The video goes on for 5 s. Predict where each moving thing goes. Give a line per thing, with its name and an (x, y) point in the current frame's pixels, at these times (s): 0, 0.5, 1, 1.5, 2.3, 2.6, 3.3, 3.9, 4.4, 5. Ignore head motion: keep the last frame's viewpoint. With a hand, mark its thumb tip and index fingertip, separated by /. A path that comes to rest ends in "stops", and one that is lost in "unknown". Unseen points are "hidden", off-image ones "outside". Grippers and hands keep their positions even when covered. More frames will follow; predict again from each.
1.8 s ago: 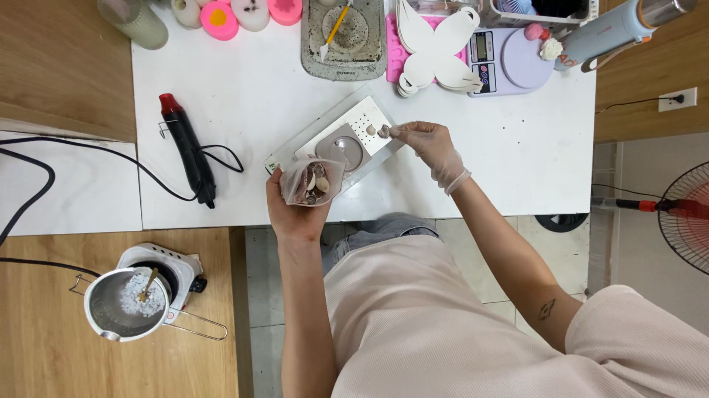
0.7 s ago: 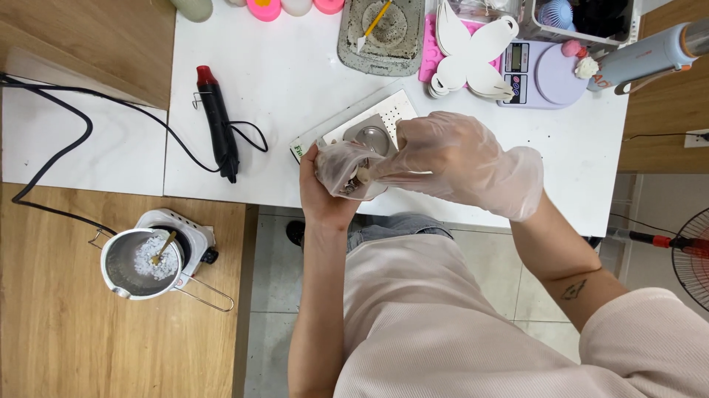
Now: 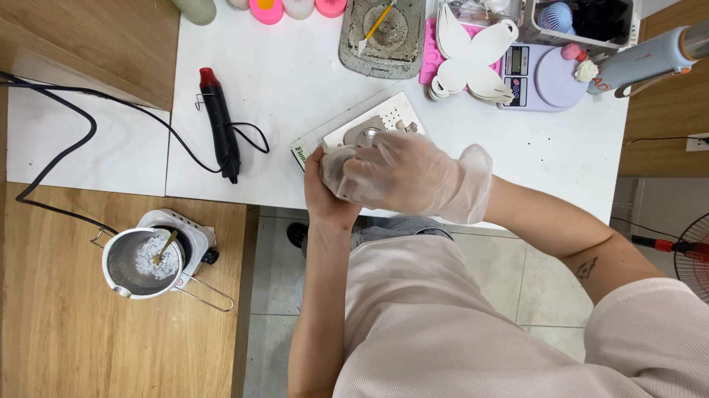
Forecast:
clear zip bag of seashells: (338, 171) (352, 169) (345, 169) (348, 185) (349, 181) (344, 185) (337, 183) (345, 178) (347, 176) (350, 171)
small dark striped seashell: hidden hidden hidden hidden (379, 192) (413, 106) (398, 117) stops
left hand: (319, 151)/(346, 139) (319, 151)/(344, 136) (313, 146)/(333, 140) (323, 166)/(344, 159) (317, 156)/(340, 148) (305, 164)/(327, 153) (302, 159)/(328, 148) (308, 154)/(336, 142) (313, 157)/(341, 145) (318, 153)/(344, 139)
right hand: (364, 191)/(358, 175) (382, 180)/(376, 159) (365, 193)/(384, 173) (372, 210)/(379, 191) (386, 201)/(385, 181) (418, 117)/(419, 105) (393, 120)/(402, 111) (404, 162)/(391, 148) (372, 188)/(362, 163) (384, 175)/(378, 154)

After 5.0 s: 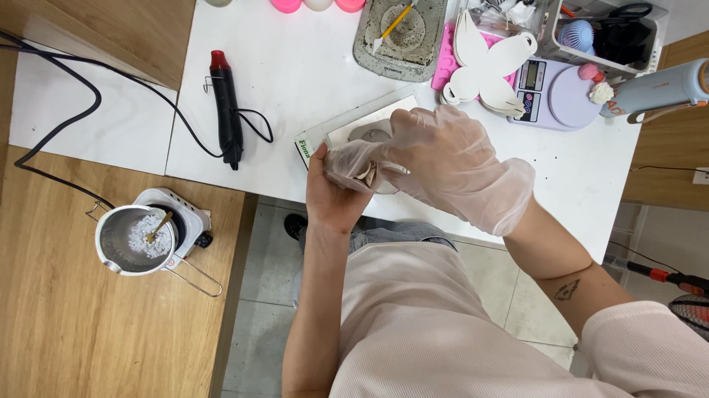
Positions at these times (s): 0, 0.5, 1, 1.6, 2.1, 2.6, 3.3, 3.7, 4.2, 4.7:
clear zip bag of seashells: (354, 166) (355, 166) (355, 166) (366, 160) (360, 168) (361, 198) (359, 189) stops
left hand: (324, 145)/(352, 134) (332, 149)/(362, 133) (335, 148)/(362, 134) (344, 142)/(371, 130) (334, 143)/(367, 132) (338, 164)/(365, 162) (335, 161)/(367, 157) stops
right hand: (389, 172)/(385, 150) (375, 156)/(373, 124) (383, 163)/(371, 137) (396, 153)/(395, 123) (385, 171)/(383, 135) (388, 210)/(385, 183) (386, 198)/(390, 177) (381, 197)/(390, 162) (382, 190)/(390, 173) (380, 184)/(389, 174)

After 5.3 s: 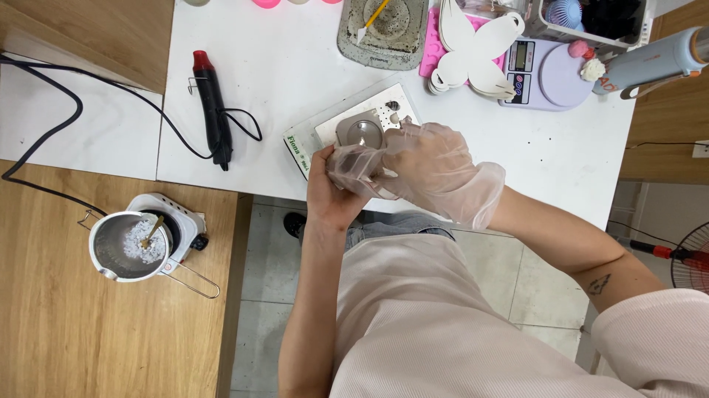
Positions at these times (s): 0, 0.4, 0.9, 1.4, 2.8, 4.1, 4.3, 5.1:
clear zip bag of seashells: (354, 170) (355, 165) (354, 169) (355, 168) (347, 177) (350, 171) (354, 169) (331, 160)
left hand: (330, 148)/(355, 141) (328, 146)/(354, 135) (327, 148)/(354, 139) (330, 148)/(355, 140) (317, 156)/(334, 148) (318, 150)/(333, 147) (321, 149)/(339, 145) (268, 136)/(314, 102)
right hand: (375, 182)/(391, 163) (377, 177)/(388, 157) (374, 173)/(376, 159) (379, 171)/(375, 151) (412, 109)/(414, 101) (420, 112)/(416, 98) (406, 164)/(401, 140) (386, 182)/(363, 161)

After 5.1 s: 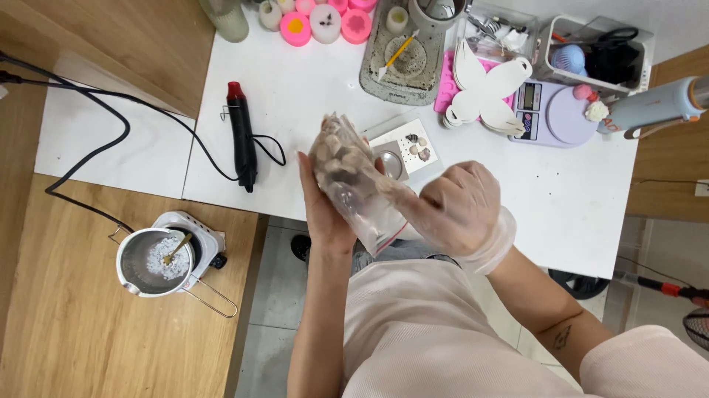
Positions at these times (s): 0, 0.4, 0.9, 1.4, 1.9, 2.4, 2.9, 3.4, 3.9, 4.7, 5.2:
clear zip bag of seashells: (354, 182) (344, 162) (291, 159) (225, 218) (205, 253) (209, 225) (248, 208) (250, 209) (240, 217) (286, 179) (301, 178)
flat round purple seashell: hidden (348, 190) (317, 195) hidden hidden hidden hidden hidden hidden (324, 204) (337, 190)
left hand: (297, 158)/(339, 131) (280, 151)/(305, 112) (249, 171)/(257, 120) (209, 245)/(185, 151) (127, 280)/(129, 173) (151, 224)/(180, 143) (197, 215)/(235, 145) (191, 219)/(227, 142) (141, 220)/(189, 142) (212, 217)/(227, 162) (223, 204)/(252, 170)
right hand: (405, 204)/(386, 184) (415, 178)/(433, 173) (358, 191)/(346, 138) (296, 240)/(285, 212) (278, 294)/(240, 272) (272, 267)/(235, 244) (292, 210)/(280, 195) (283, 220)/(252, 187) (287, 240)/(262, 204) (334, 164)/(319, 143) (344, 163)/(334, 137)

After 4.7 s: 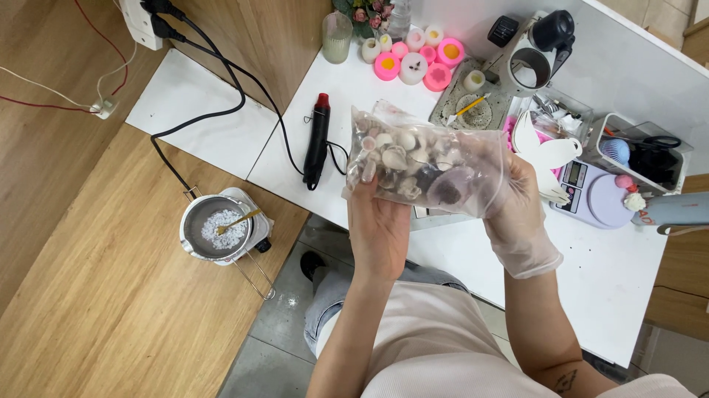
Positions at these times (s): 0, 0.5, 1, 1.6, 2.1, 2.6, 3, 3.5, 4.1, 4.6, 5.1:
clear zip bag of seashells: (427, 163) (429, 168) (450, 166) (468, 172) (543, 176) (583, 203) (581, 216) (525, 180) (490, 159) (451, 152) (457, 156)
white speckled round seashell: hidden hidden hidden hidden hidden hidden hidden (635, 218) (565, 218) (526, 218) (529, 221)
flat round purple seashell: (452, 189) (457, 184) (482, 172) (504, 189) (566, 189) (575, 204) hidden hidden hidden hidden hidden
left hand: (366, 174)/(378, 140) (361, 171)/(386, 153) (361, 170)/(405, 143) (411, 162)/(414, 124) (456, 152)/(498, 124) (537, 171)/(554, 178) (540, 188)/(557, 204) (507, 150)/(529, 160) (482, 129)/(504, 140) (443, 127)/(459, 132) (449, 129)/(464, 136)
right hand: (473, 160)/(455, 145) (477, 162)/(461, 145) (496, 165)/(476, 155) (514, 178)/(488, 169) (592, 187)/(562, 170) (622, 214)/(605, 212) (645, 216)/(616, 219) (662, 213)/(613, 185) (569, 226)/(551, 210) (523, 228)/(525, 202) (530, 227)/(526, 210)

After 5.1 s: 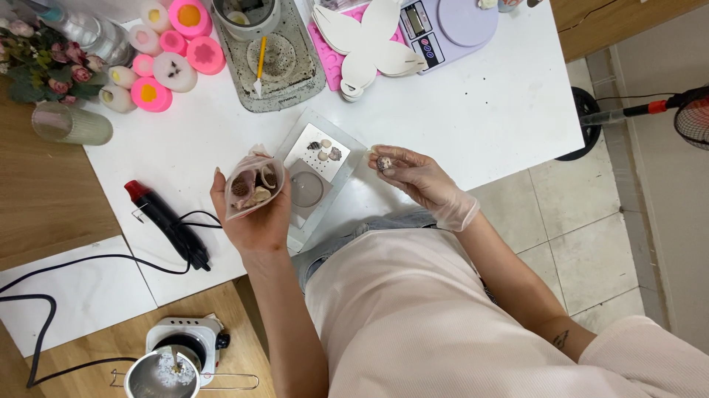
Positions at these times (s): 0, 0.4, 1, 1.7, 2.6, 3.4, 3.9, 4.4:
clear zip bag of seashells: (254, 185) (280, 177) (283, 168) (270, 187) (284, 158) (261, 183) (265, 192) (274, 167)
flat round purple seashell: hidden hidden (346, 158) (349, 163) (364, 146) hidden hidden (361, 47)
left hand: (214, 173)/(241, 156) (224, 161)/(255, 148) (252, 173)/(260, 136) (261, 182)/(266, 140) (230, 154)/(244, 121) (210, 174)/(228, 146) (216, 171)/(231, 141) (228, 149)/(250, 124)
right hand: (388, 172)/(376, 149) (396, 146)/(379, 154) (360, 120)/(334, 123) (355, 119)/(329, 124) (367, 121)/(356, 124) (376, 57)/(371, 72) (352, 53)/(351, 44) (387, 6)/(377, 9)

